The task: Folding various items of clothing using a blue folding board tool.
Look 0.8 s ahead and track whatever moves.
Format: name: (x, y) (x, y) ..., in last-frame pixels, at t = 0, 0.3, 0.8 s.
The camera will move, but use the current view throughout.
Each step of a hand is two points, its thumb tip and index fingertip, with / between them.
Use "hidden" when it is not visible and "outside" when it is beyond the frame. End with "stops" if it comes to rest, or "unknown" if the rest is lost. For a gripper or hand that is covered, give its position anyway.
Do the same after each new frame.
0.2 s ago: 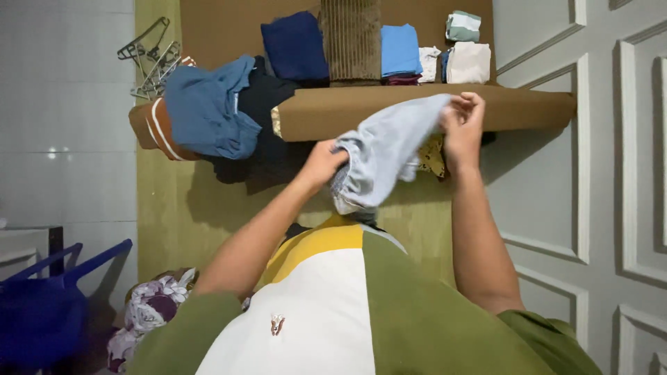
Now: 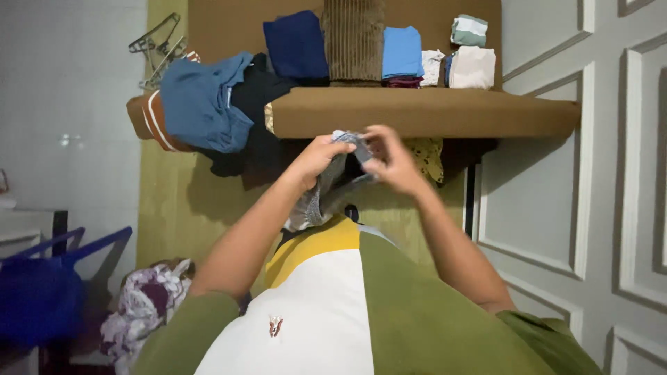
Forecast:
light gray-blue shorts: (333, 179) (325, 179) (255, 165)
left hand: (349, 151)/(357, 149) (308, 178)/(315, 155) (111, 223)/(111, 204)
right hand: (366, 163)/(372, 128) (350, 151)/(338, 141) (351, 85)/(334, 71)

